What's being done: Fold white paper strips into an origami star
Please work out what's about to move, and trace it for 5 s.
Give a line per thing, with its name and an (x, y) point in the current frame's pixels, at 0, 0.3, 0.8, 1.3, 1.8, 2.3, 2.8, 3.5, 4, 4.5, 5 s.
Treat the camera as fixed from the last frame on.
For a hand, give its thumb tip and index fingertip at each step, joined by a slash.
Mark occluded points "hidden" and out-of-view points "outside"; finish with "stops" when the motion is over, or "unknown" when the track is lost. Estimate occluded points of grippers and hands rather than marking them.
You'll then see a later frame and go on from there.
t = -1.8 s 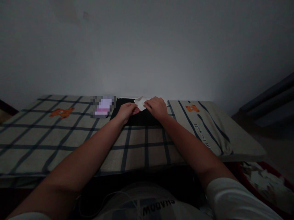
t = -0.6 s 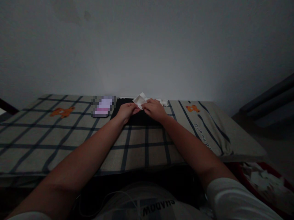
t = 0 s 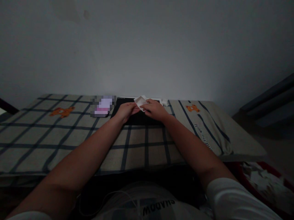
right hand: (146, 111)/(142, 109) (146, 111)/(142, 110) (145, 112)/(142, 111) (145, 112)/(141, 110) (144, 111)/(141, 111) (143, 113)/(141, 112) (144, 112)/(140, 111) (144, 112)/(139, 110) (148, 101)/(146, 100) (143, 106)/(141, 108) (142, 107)/(140, 109)

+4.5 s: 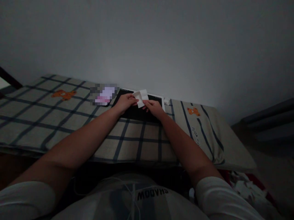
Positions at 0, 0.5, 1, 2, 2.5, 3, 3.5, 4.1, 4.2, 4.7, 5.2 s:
folded white paper: (141, 98) (141, 98) (140, 98) (140, 99) (140, 103) (141, 106) (144, 107) (146, 108) (146, 108) (143, 106) (142, 106)
left hand: (139, 101)/(138, 99) (139, 101)/(138, 98) (139, 101)/(138, 99) (138, 97)/(138, 98) (137, 100)/(136, 103) (139, 102)/(138, 104) (141, 105)/(140, 107) (143, 107)/(142, 109) stops
right hand: (144, 102)/(141, 103) (142, 103)/(140, 104) (141, 103)/(140, 104) (142, 101)/(142, 107) (149, 97)/(147, 97) (147, 99)/(144, 99) (147, 99)/(145, 103) (145, 99)/(147, 106) (145, 99)/(147, 106) (144, 100)/(143, 103) (147, 99)/(144, 104)

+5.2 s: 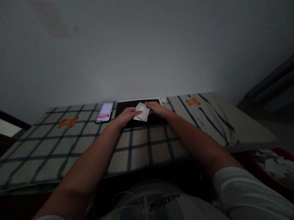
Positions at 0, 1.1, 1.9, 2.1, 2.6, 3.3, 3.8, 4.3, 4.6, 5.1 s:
folded white paper: (142, 112) (143, 111) (143, 106) (143, 106) (143, 104) (144, 107) (145, 108) (142, 106) (141, 107) (142, 111)
left hand: (142, 112)/(143, 113) (141, 111)/(142, 109) (139, 110)/(135, 110) (139, 109)/(134, 109) (138, 107)/(133, 102) (141, 111)/(137, 111) (141, 113)/(140, 113) (138, 106)/(136, 106) (137, 106)/(134, 108) (137, 107)/(139, 106)
right hand: (144, 103)/(143, 109) (143, 107)/(142, 108) (147, 102)/(145, 103) (147, 102)/(146, 102) (147, 101)/(146, 102) (147, 102)/(146, 103) (147, 103)/(146, 105) (147, 103)/(148, 104) (146, 103)/(149, 105) (146, 106)/(145, 107)

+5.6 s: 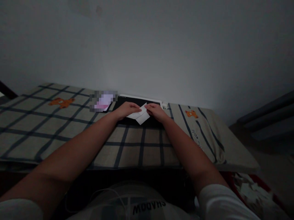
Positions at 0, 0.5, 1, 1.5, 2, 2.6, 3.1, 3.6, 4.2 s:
folded white paper: (141, 114) (141, 115) (141, 115) (141, 114) (142, 112) (140, 107) (141, 108) (142, 106) (142, 103)
left hand: (142, 111)/(141, 110) (142, 111)/(140, 111) (142, 112)/(140, 112) (142, 110)/(140, 111) (141, 110)/(140, 109) (139, 104)/(137, 106) (141, 107)/(140, 107) stops
right hand: (145, 107)/(144, 109) (145, 107)/(144, 110) (145, 106)/(144, 108) (144, 106)/(143, 109) (144, 108)/(144, 110) (147, 103)/(147, 103) (143, 106)/(143, 108) stops

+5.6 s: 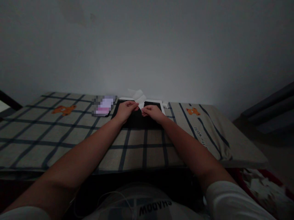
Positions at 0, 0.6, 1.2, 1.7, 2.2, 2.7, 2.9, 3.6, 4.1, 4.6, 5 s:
folded white paper: (139, 98) (139, 98) (141, 103) (142, 104) (142, 106) (144, 101) (142, 106) (139, 108) (139, 110) stops
left hand: (139, 104)/(137, 105) (137, 102)/(137, 105) (139, 103)/(138, 104) (139, 103)/(137, 105) (138, 102)/(137, 104) (136, 103)/(137, 102) (139, 105)/(141, 105) (138, 106)/(139, 103) (138, 107)/(140, 104) (137, 110)/(140, 104) (138, 111)/(140, 104)
right hand: (141, 110)/(141, 112) (140, 111)/(141, 113) (144, 107)/(144, 109) (143, 109)/(144, 111) (144, 109)/(145, 110) (149, 105)/(148, 105) (150, 105)/(148, 104) (147, 112)/(144, 105) (146, 114)/(143, 110) (147, 115)/(144, 112) (148, 112)/(145, 112)

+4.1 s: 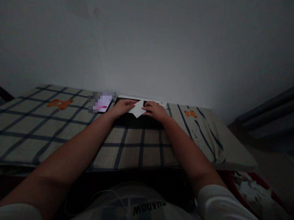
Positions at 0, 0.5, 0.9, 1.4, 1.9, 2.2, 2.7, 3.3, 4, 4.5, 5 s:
left hand: (137, 106)/(139, 103) (136, 109)/(138, 103) (136, 110)/(139, 103) (137, 109)/(139, 104) (138, 109)/(139, 103) (138, 109)/(139, 102) (138, 109)/(139, 102) (138, 108)/(139, 102) (139, 111)/(141, 104) stops
right hand: (144, 114)/(142, 109) (145, 115)/(142, 111) (146, 112)/(144, 112) (144, 114)/(143, 110) (144, 111)/(142, 111) (144, 112)/(142, 111) (144, 112)/(142, 111) (144, 112)/(142, 112) (144, 109)/(143, 109) (145, 107)/(144, 107) (145, 107)/(145, 107)

